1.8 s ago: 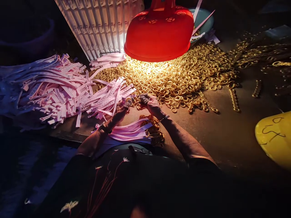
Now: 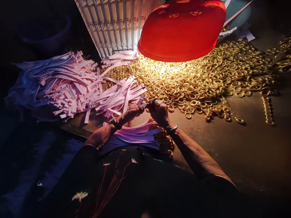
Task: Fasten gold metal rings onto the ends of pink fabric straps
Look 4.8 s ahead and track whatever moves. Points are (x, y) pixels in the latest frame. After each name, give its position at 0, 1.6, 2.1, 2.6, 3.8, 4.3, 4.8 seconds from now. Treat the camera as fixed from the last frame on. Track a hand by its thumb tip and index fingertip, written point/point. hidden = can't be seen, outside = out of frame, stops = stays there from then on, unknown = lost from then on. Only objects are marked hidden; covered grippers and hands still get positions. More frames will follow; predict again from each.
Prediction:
pink fabric strap: (126, 103) (129, 102) (129, 100) (126, 110) (135, 129) hidden hidden
gold metal ring: (145, 105) (151, 107) (147, 105) (153, 125) (166, 126) hidden hidden
small metal hand tool: hidden hidden hidden (163, 124) (203, 119) (203, 114) (202, 109)
left hand: (148, 107)/(142, 108) (153, 108)/(146, 110) (154, 105)/(145, 108) (157, 130)/(147, 131) (132, 124)/(131, 122) (129, 92)/(129, 91) (134, 92)/(132, 91)
right hand: (146, 105)/(150, 108) (151, 100)/(152, 105) (148, 105)/(151, 109) (145, 129)/(151, 126) (180, 119)/(181, 122) unknown

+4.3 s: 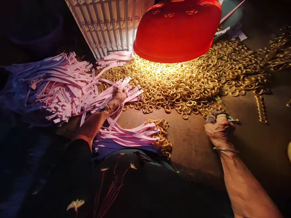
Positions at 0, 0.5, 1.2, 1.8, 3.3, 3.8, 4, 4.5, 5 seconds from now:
pink fabric strap: (116, 116) (116, 113) (114, 110) (112, 107) (118, 111) stops
gold metal ring: hidden hidden hidden hidden (151, 81) (141, 108) (142, 108) (145, 109) (145, 104)
small metal hand tool: (199, 115) (198, 110) (179, 108) (168, 106) hidden hidden hidden hidden hidden

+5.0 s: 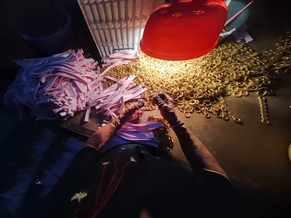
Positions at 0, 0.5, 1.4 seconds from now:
gold metal ring: (149, 101) (151, 104) (152, 108)
left hand: (145, 101)/(143, 104) (151, 101)/(145, 104) (156, 106)/(145, 110)
right hand: (154, 95)/(154, 99) (151, 96)/(151, 98) (146, 113)/(152, 111)

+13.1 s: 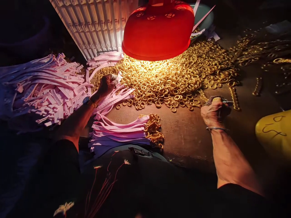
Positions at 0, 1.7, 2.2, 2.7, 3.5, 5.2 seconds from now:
pink fabric strap: (108, 97) hidden (113, 108) (114, 108) (113, 108) (112, 113)
gold metal ring: hidden hidden (145, 103) (140, 105) (139, 103) (133, 108)

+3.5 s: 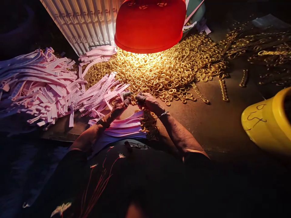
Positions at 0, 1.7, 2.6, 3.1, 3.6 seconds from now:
gold metal ring: (134, 98) (129, 103) (133, 97) (134, 98) (136, 97)
right hand: (134, 98)/(137, 100) (133, 106)/(134, 106) (131, 94)/(134, 98) (133, 94)/(135, 97) (134, 91)/(134, 95)

